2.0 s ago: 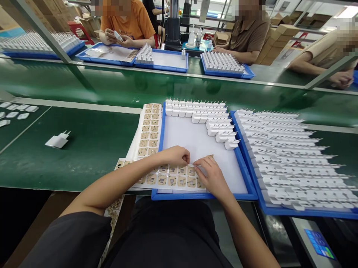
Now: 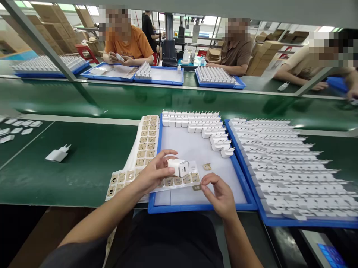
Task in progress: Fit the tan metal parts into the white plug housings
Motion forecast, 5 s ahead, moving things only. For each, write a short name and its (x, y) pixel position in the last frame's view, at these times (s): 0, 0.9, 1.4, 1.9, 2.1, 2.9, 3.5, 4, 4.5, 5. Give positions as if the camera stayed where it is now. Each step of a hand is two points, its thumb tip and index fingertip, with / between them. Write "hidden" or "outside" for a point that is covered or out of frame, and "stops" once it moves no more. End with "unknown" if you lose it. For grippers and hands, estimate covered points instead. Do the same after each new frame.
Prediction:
white plug housing: (178, 167) (170, 186) (168, 188) stops
tan square part: (197, 187) (179, 187) (177, 188) (176, 189) (174, 189) (174, 189) (173, 192) (174, 194) (175, 195) (173, 188)
left hand: (177, 169)/(177, 154) (175, 197)/(175, 176) (176, 198)/(175, 177) (176, 199)/(176, 178) (176, 199)/(176, 178) (174, 199)/(169, 181) (175, 196)/(172, 185) (175, 196)/(174, 187) (175, 197)/(173, 190) (174, 198)/(171, 181)
right hand: (202, 185)/(202, 186) (183, 180)/(184, 182) (181, 181)/(182, 182) (178, 182)/(181, 183) (177, 182)/(180, 182) (172, 189)/(173, 180) (174, 185)/(174, 184) (176, 184)/(176, 185) (176, 186)/(174, 187) (177, 191)/(171, 191)

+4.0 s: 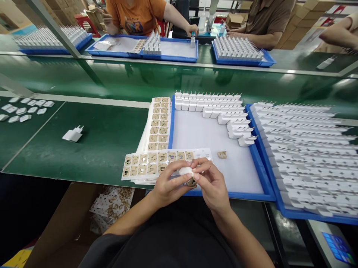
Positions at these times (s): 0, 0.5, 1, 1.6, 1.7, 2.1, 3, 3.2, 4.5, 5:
white plug housing: (187, 175) (187, 177) (188, 176) (188, 175) (185, 171) (128, 137) (78, 135) stops
white plug housing: (246, 141) (246, 141) (246, 141) (246, 141) (246, 141) (246, 141) (246, 141) (246, 141) (246, 141) (224, 150)
tan square part: (191, 182) (192, 183) (189, 176) (192, 182) (210, 200) (227, 157) hidden hidden hidden hidden
tan square part: hidden hidden hidden hidden (209, 165) (209, 165) hidden hidden (222, 174) (216, 175)
white sheet of tan parts: (166, 162) (166, 162) (166, 162) (166, 162) (166, 162) (166, 162) (166, 162) (165, 166) (160, 169) (157, 165)
left hand: (193, 183)/(195, 176) (192, 185)/(193, 178) (192, 186)/(190, 169) (190, 183)/(189, 168) (185, 177)/(185, 163) (132, 143)/(124, 133) (143, 138)/(142, 133) (179, 153)/(181, 144) (203, 157)/(208, 147) (255, 142)/(254, 145)
right hand: (195, 172)/(195, 174) (195, 174)/(193, 175) (196, 180)/(191, 180) (201, 188)/(197, 190) (214, 184)/(211, 185) (232, 156)/(232, 153) (206, 154)/(199, 148) (206, 153)/(202, 153) (232, 172)/(230, 173) (225, 174)/(224, 176)

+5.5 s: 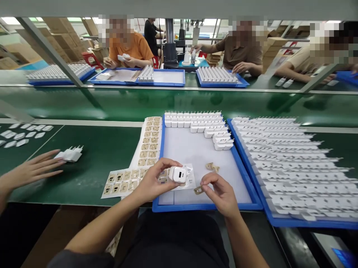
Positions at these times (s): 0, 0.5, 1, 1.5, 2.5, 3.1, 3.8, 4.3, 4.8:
white plug housing: (178, 175) (173, 184) (172, 186) (172, 187) (172, 187) (171, 187) (170, 189) stops
tan square part: (199, 191) (181, 214) (179, 188) (178, 188) (176, 189) (173, 188) (175, 196) (176, 197) (173, 191)
left hand: (180, 183)/(177, 167) (175, 197)/(179, 170) (177, 200)/(175, 178) (177, 201)/(176, 178) (177, 200)/(177, 178) (176, 200)/(173, 179) (177, 200)/(174, 188) (176, 203)/(171, 188) (175, 204)/(168, 185)
right hand: (203, 185)/(203, 187) (183, 201)/(184, 201) (182, 180)/(183, 181) (182, 181)/(182, 182) (179, 182)/(182, 181) (173, 185)/(177, 173) (173, 188)/(172, 185) (177, 190)/(173, 184) (175, 195)/(172, 181)

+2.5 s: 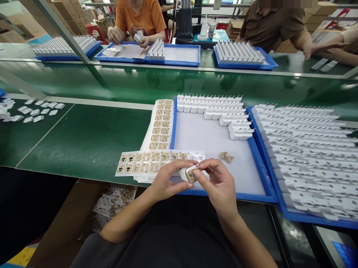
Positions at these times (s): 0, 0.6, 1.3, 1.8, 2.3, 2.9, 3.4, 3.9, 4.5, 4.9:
white plug housing: (187, 173) (186, 173) (187, 176) (187, 178) (188, 177) (191, 181) (192, 179) (193, 181) (195, 185) (195, 181)
tan square part: (191, 176) (188, 175) (191, 183) (192, 184) (189, 177) (192, 183) (195, 183) (196, 187) stops
left hand: (193, 187)/(194, 165) (192, 187)/(190, 167) (194, 187)/(192, 175) (192, 190)/(190, 176) (192, 191)/(187, 172) (194, 195)/(193, 175) (196, 194)/(196, 176) (195, 195)/(198, 182) (196, 199)/(198, 183) (195, 194)/(196, 185)
right hand: (197, 170)/(200, 169) (190, 172)/(195, 161) (190, 175)/(190, 172) (195, 178)/(191, 171) (192, 183)/(190, 168) (196, 175)/(194, 175) (200, 179)/(199, 175) (199, 176)/(197, 177) (201, 179)/(198, 178) (202, 172)/(196, 174)

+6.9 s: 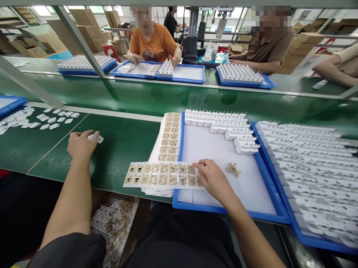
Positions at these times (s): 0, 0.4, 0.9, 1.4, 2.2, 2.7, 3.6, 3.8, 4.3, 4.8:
white plug housing: (241, 150) (241, 150) (241, 150) (241, 150) (232, 159) (203, 186) (201, 191) (201, 191) (201, 190) (201, 185)
tan square part: hidden hidden (199, 183) (215, 184) (217, 187) (209, 201) (204, 193) (204, 193) (201, 192) (202, 185)
left hand: (97, 133)/(93, 132) (105, 134)/(106, 133) (189, 181)/(196, 176) (190, 182)/(193, 178) (234, 164)/(231, 153) (199, 191)/(203, 178) (206, 202)/(209, 181) (206, 203)/(208, 181) (206, 201)/(208, 181) (205, 197)/(202, 178)
right hand: (202, 171)/(193, 165) (201, 183)/(195, 175) (199, 181)/(196, 179) (222, 181)/(220, 183) (227, 186)/(226, 189) (216, 197)/(218, 199) (211, 187)/(213, 189) (211, 187)/(212, 189) (207, 185)/(208, 189) (203, 186)/(202, 180)

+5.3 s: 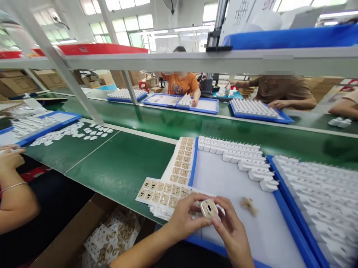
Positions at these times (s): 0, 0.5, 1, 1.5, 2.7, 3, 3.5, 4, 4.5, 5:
tan square part: (209, 209) (207, 214) (211, 219) (209, 216) (208, 212) (209, 214) (211, 219) (210, 219) (211, 218) hidden
left hand: (214, 224)/(209, 199) (212, 228)/(208, 204) (213, 226)/(215, 210) (213, 226)/(212, 206) (208, 217)/(209, 203) (210, 220)/(211, 205) (211, 223)/(215, 209) (210, 224)/(215, 210) (207, 221)/(215, 210) (203, 218)/(213, 218)
right hand: (213, 215)/(211, 202) (215, 210)/(209, 205) (213, 209)/(212, 211) (214, 212)/(210, 205) (215, 211)/(211, 207) (217, 211)/(213, 209) (215, 210)/(215, 212) (214, 211)/(213, 210) (216, 210)/(213, 210) (217, 215)/(216, 216)

